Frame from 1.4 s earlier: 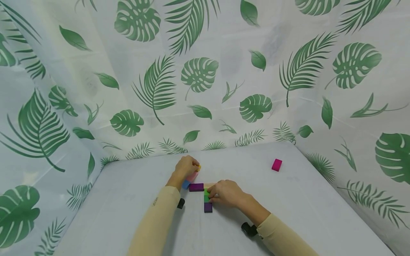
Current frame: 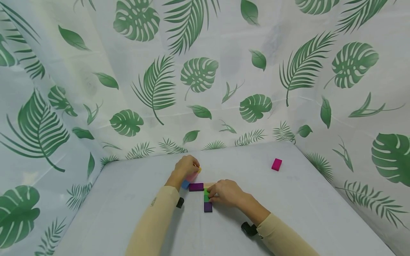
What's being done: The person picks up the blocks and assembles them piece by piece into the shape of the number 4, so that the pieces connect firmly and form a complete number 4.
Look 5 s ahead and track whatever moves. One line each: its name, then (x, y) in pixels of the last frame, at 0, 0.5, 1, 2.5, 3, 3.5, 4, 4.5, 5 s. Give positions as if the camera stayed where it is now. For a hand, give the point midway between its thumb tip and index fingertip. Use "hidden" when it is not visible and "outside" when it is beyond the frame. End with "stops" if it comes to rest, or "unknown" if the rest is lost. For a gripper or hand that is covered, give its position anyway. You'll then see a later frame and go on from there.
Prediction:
left hand: (206, 168) (203, 161) (208, 184) (213, 201) stops
right hand: (216, 199) (215, 199) (215, 199) (223, 181) (241, 167) (252, 163) (260, 161) (268, 162) (276, 163)

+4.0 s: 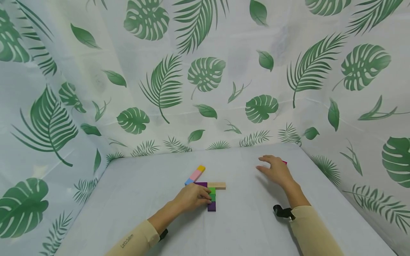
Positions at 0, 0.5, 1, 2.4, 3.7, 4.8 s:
magenta block: (284, 164) (282, 165) (281, 167) (252, 168) (218, 173) (213, 176)
right hand: (265, 162) (273, 163) (281, 164) (256, 168) (223, 171) (217, 174)

